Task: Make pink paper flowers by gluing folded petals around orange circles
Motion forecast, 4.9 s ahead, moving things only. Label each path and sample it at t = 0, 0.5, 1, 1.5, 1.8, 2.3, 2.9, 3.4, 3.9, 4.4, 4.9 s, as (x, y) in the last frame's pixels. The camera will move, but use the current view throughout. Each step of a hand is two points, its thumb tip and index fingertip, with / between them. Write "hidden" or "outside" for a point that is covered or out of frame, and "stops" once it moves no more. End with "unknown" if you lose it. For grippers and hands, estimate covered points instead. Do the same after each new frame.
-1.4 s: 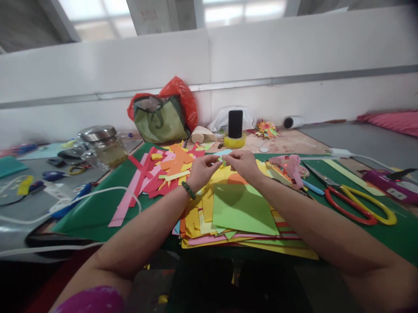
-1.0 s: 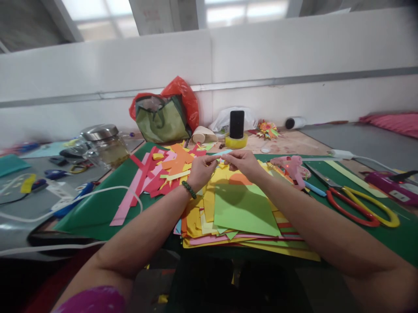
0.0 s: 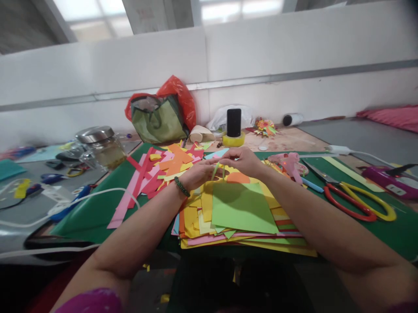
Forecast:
left hand: (225, 167)/(228, 162) (227, 166)/(226, 169) (230, 170)/(228, 172) (228, 172)/(228, 173) (227, 174)/(227, 178) (228, 170)/(230, 171) (229, 173)/(225, 173) stops
right hand: (219, 161)/(219, 165) (222, 160)/(222, 165) (222, 160)/(224, 166) (220, 162)/(225, 167) (223, 164)/(228, 170) (221, 161)/(228, 165) (221, 163)/(230, 166) (219, 162)/(226, 165) (221, 163)/(226, 163) (222, 160)/(225, 162) (221, 151)/(223, 158)

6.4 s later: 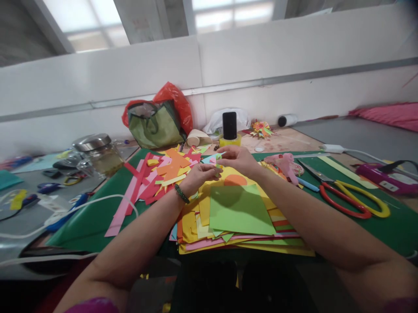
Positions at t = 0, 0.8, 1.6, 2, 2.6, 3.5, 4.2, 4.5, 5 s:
narrow green paper strip: hidden hidden hidden hidden hidden hidden hidden (213, 177) (219, 188)
left hand: (225, 172)/(222, 173) (224, 171)/(220, 173) (217, 161)/(214, 163) (218, 162)/(215, 165) (217, 162)/(214, 166) (218, 162)/(213, 168) (216, 160)/(211, 164) (213, 164)/(214, 164) (221, 191)/(218, 194)
right hand: (217, 162)/(217, 157) (218, 151)/(216, 152) (209, 171)/(212, 170) (210, 170)/(215, 172) (210, 170)/(215, 171) (212, 170)/(216, 172) (213, 173)/(218, 174) (223, 185)/(226, 186) (227, 191)/(230, 193)

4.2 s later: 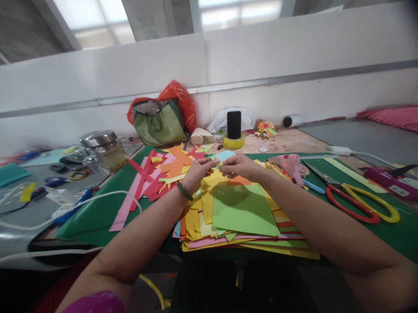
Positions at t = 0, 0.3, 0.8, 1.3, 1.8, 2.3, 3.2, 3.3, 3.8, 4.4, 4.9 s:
pink hot glue gun: (290, 165) (290, 165) (290, 165) (290, 165) (290, 165) (290, 165) (296, 150) (262, 174) (235, 187) (240, 187) (242, 187)
narrow green paper strip: hidden (218, 176) (223, 187) (223, 185) (221, 177) (225, 182) (226, 197) stops
left hand: (220, 159)/(215, 163) (218, 163)/(218, 163) (225, 190)/(222, 193) (225, 188)/(220, 190) (225, 179)/(217, 182) (228, 183)/(218, 187) (221, 194)/(216, 199) stops
right hand: (217, 171)/(222, 173) (227, 184)/(230, 186) (231, 191)/(234, 192) (228, 188)/(234, 191) (223, 163)/(234, 169) unknown

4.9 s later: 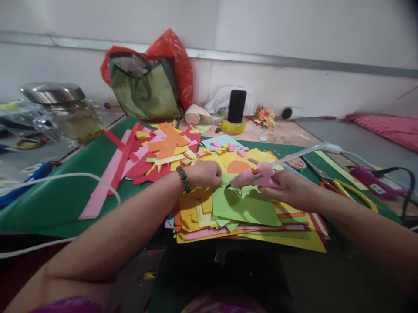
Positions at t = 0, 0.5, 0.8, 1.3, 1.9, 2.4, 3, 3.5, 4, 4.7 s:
pink hot glue gun: (257, 177) (255, 175) (256, 176) (254, 176) (334, 123) (284, 147) (288, 148) stops
narrow green paper strip: (225, 185) (223, 184) (224, 185) (223, 184) (222, 169) (225, 151) (233, 157) (231, 162) stops
left hand: (219, 182)/(214, 187) (218, 181)/(214, 187) (219, 181)/(214, 186) (219, 181)/(214, 186) (222, 169)/(214, 175) (225, 148)/(218, 156) (230, 158)/(224, 164) (228, 161)/(223, 167) stops
right hand: (255, 189)/(277, 192) (255, 188)/(275, 190) (256, 189)/(275, 191) (255, 188)/(273, 190) (312, 133)/(325, 148) (275, 154)/(286, 165) (235, 150)/(243, 160) (235, 157)/(244, 164) (233, 156)/(238, 157) (230, 157)/(239, 155)

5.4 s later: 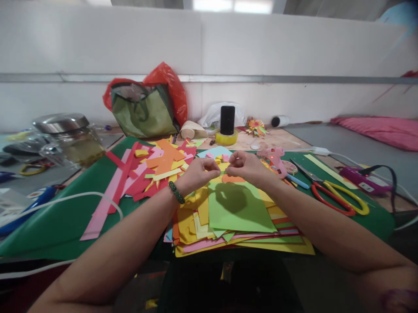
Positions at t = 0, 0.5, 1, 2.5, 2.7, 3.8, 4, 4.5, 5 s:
narrow green paper strip: (223, 174) (222, 174) (222, 174) (223, 171) (220, 173) (202, 181) (202, 181) (202, 181) hidden
left hand: (220, 173)/(219, 175) (217, 174)/(218, 177) (223, 172)/(220, 178) (220, 176)/(217, 178) (221, 177)/(219, 179) (186, 178)/(194, 178) (182, 175)/(185, 178) (205, 167)/(205, 168) (228, 166)/(221, 177)
right hand: (228, 172)/(230, 164) (226, 173)/(231, 163) (225, 172)/(229, 165) (232, 160)/(229, 161) (222, 169)/(225, 163) (225, 167)/(225, 164) (226, 166)/(225, 164) (228, 154)/(225, 161) (227, 165)/(226, 162)

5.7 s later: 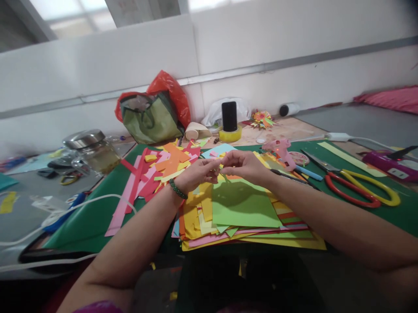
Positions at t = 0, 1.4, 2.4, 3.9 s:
left hand: (226, 159)/(219, 170) (224, 170)/(222, 164) (221, 167)/(217, 162) (231, 171)/(228, 175)
right hand: (219, 171)/(223, 165) (217, 173)/(222, 172) (220, 170)/(223, 169) (230, 153)/(227, 154)

